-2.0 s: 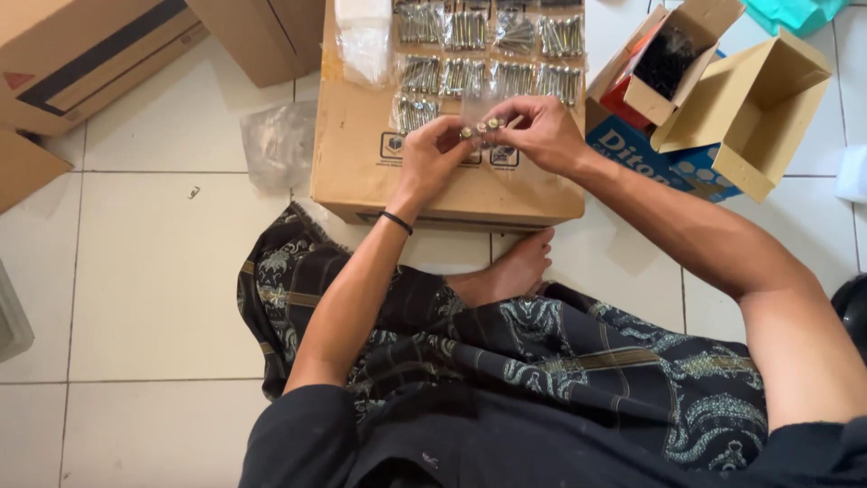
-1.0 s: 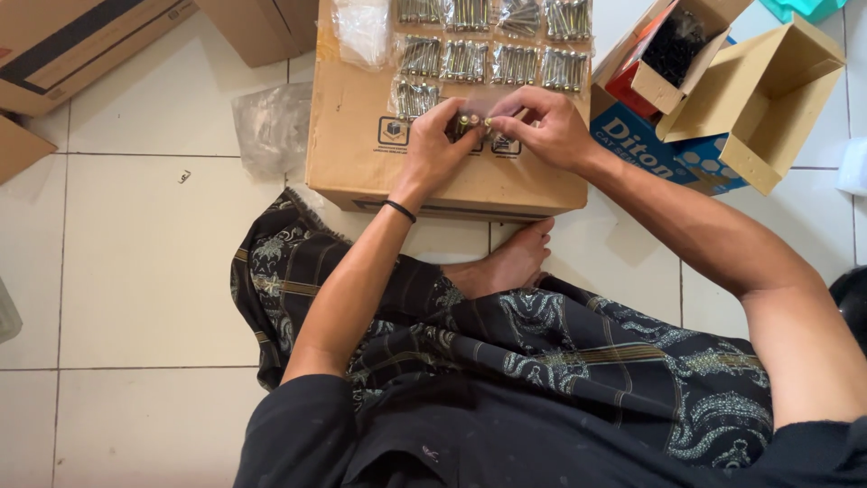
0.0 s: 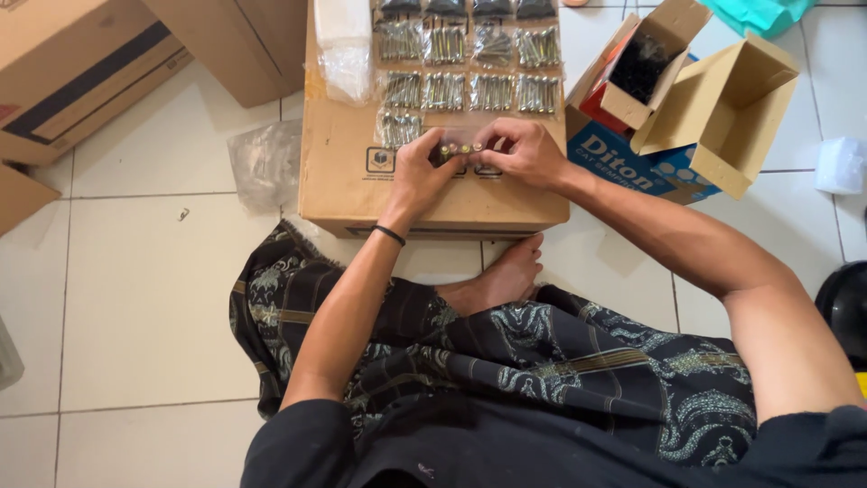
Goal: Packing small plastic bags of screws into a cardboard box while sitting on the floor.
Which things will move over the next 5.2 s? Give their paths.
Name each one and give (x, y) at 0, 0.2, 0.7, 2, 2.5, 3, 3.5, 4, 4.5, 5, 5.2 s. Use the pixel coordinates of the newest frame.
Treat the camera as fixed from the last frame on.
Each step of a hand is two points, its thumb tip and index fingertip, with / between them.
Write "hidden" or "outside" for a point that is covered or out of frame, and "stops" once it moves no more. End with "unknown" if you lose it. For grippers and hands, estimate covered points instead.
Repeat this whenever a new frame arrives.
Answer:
left hand: (474, 160)/(461, 142) (473, 156)/(466, 136) (461, 155)/(453, 127) (467, 160)/(462, 147) (466, 158)/(462, 142) (465, 154)/(461, 144) (465, 153)/(459, 143) (466, 157)/(465, 142) (456, 144)/(457, 133) (458, 153)/(459, 137) (459, 153)/(460, 139)
right hand: (477, 156)/(477, 148) (482, 152)/(482, 144) (476, 157)/(475, 141) (471, 160)/(468, 141) (474, 161)/(476, 149) (473, 160)/(479, 159) (475, 159)/(481, 155) (479, 154)/(476, 140) (525, 84)/(524, 31) (487, 148)/(483, 73) (496, 121)/(490, 122)

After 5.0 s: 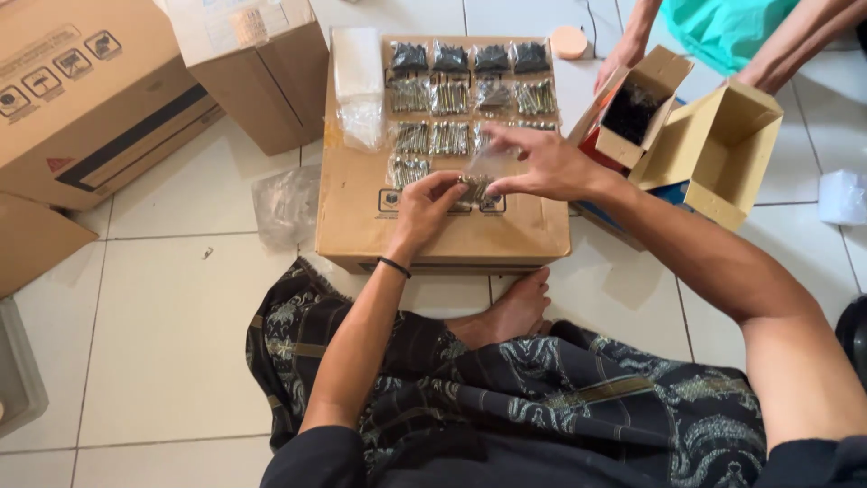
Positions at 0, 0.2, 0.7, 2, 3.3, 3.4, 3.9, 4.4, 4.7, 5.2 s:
clear bag of silver screws: (478, 186) (483, 186) (484, 190) (473, 182) (478, 191) (479, 190) (473, 194) (457, 181) stops
left hand: (466, 193)/(466, 178) (467, 193)/(467, 180) (475, 194)/(468, 180) (460, 183)/(457, 179) (472, 196)/(462, 188) (473, 197)/(463, 185) (470, 200)/(458, 173) (438, 183)/(426, 167) (432, 192)/(426, 172) (431, 199)/(424, 179)
right hand: (492, 188)/(486, 122) (499, 164)/(494, 164) (489, 174)/(485, 164) (486, 183)/(484, 175) (485, 195)/(486, 186) (480, 197)/(487, 186) (480, 201)/(481, 177) (461, 179)/(471, 156) (458, 191)/(460, 170) (456, 190)/(449, 180)

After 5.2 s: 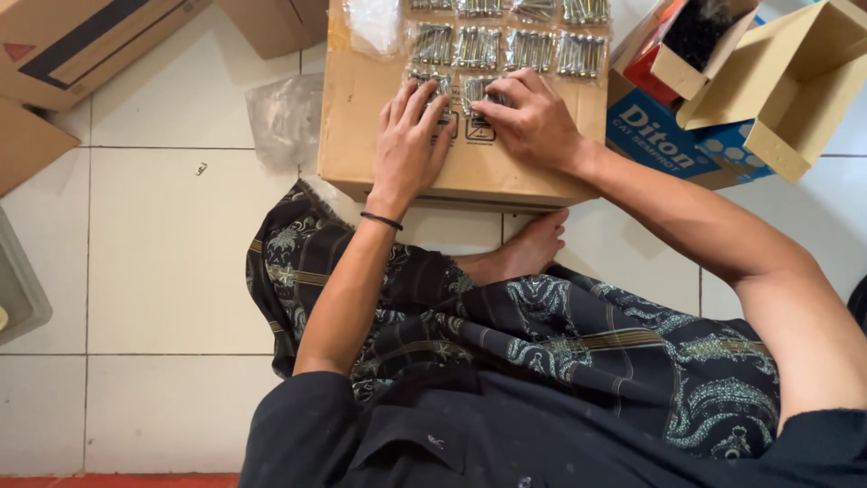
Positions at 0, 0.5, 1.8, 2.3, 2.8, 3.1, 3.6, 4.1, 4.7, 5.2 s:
left hand: (452, 121)/(446, 96) (453, 123)/(447, 97) (453, 125)/(449, 98) (455, 129)/(450, 99) (452, 126)/(448, 97) (452, 126)/(449, 97) (452, 124)/(447, 93) (302, 89)/(311, 92) (295, 123)/(294, 130) (299, 127)/(299, 133)
right hand: (481, 113)/(475, 100) (482, 114)/(477, 91) (489, 123)/(514, 127) (559, 132)/(549, 131) (543, 137)/(537, 146) (523, 156)/(530, 159) (517, 161)/(532, 162) (516, 165)/(534, 166) stops

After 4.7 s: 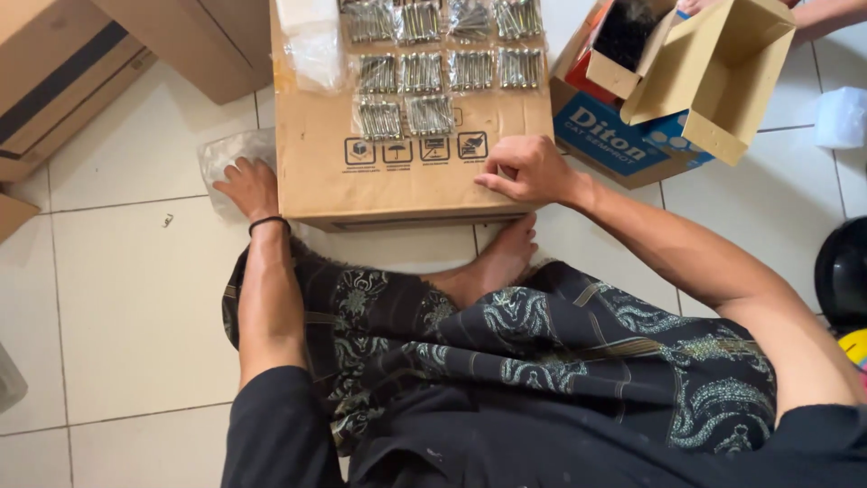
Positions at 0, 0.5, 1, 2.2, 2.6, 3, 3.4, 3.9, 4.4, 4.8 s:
small clear plastic bag: hidden hidden hidden hidden hidden hidden hidden hidden (268, 158) (446, 134)
few loose metal screws: hidden hidden hidden hidden hidden hidden hidden hidden (695, 21) (490, 110)
left hand: (259, 165)/(259, 172) (263, 169)/(264, 174) (247, 152)/(252, 140) (243, 140)/(246, 127) (266, 197)/(255, 175) (257, 183)/(261, 187) (255, 186)/(257, 191) (268, 185)/(266, 183) (219, 136)/(225, 137) (425, 97)/(422, 91)
right hand: (472, 179)/(490, 178) (469, 181)/(486, 181) (758, 54)/(795, 67) (767, 62)/(778, 63) (727, 102)/(725, 113) (711, 110)/(709, 103) (704, 94)/(708, 107) (737, 88)/(735, 92) (709, 34)/(699, 31) (476, 131)/(472, 121)

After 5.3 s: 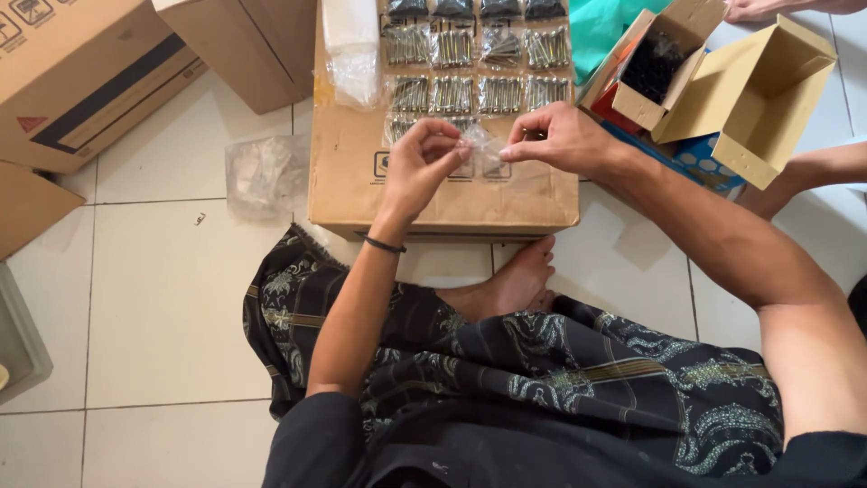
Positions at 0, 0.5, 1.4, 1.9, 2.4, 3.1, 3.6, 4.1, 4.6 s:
small clear plastic bag: (485, 149) (468, 136) (463, 135) (470, 136) (461, 146) (460, 152) (472, 150) (484, 161) (483, 161)
few loose metal screws: (532, 134) hidden hidden hidden hidden hidden hidden (523, 139) (514, 151)
left hand: (472, 153)/(461, 133) (434, 136)/(417, 121) (422, 151)/(408, 141) (429, 152)/(414, 141) (422, 156)/(415, 149) (419, 155)/(412, 144) (458, 178)/(456, 118) (465, 196)/(463, 137) (468, 178)/(460, 139)
right hand: (499, 155)/(504, 155) (503, 131)/(510, 140) (495, 137)/(504, 133) (499, 129)/(508, 130) (516, 117)/(490, 136) (502, 143)/(464, 134) (509, 141)/(473, 139) (526, 146)/(518, 141) (516, 161)/(505, 147)

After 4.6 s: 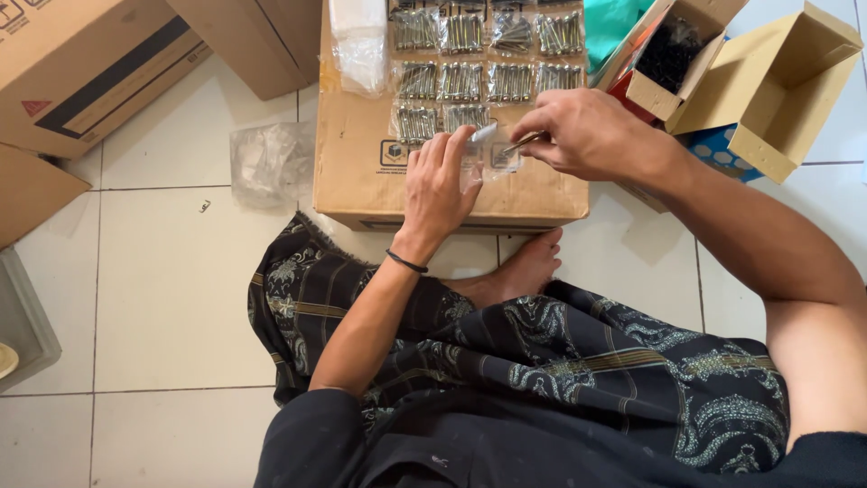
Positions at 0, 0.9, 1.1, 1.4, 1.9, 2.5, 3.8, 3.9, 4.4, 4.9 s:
small clear plastic bag: (490, 152) (483, 148) (484, 158) (489, 164) (478, 146) (487, 144) (491, 130) (489, 130) (491, 138) (500, 136)
few loose metal screws: (523, 142) (509, 138) (503, 148) (504, 145) (487, 146) (480, 163) (476, 155) (474, 156) (486, 157) (492, 154)
left hand: (474, 169)/(467, 129) (499, 171)/(464, 125) (504, 186)/(470, 136) (479, 161)/(476, 156) (469, 146)/(461, 144) (471, 161)/(470, 155) (475, 156)/(465, 147) (471, 156)/(464, 147) (476, 164)/(469, 150) (475, 160)/(473, 145)
right hand: (525, 152)/(513, 138) (513, 126)/(510, 118) (516, 139)/(506, 129) (512, 142)/(501, 132) (498, 138)/(496, 131) (516, 135)/(515, 126) (500, 163)/(492, 142) (497, 161)/(492, 143) (498, 157)/(493, 135) (504, 162)/(493, 141)

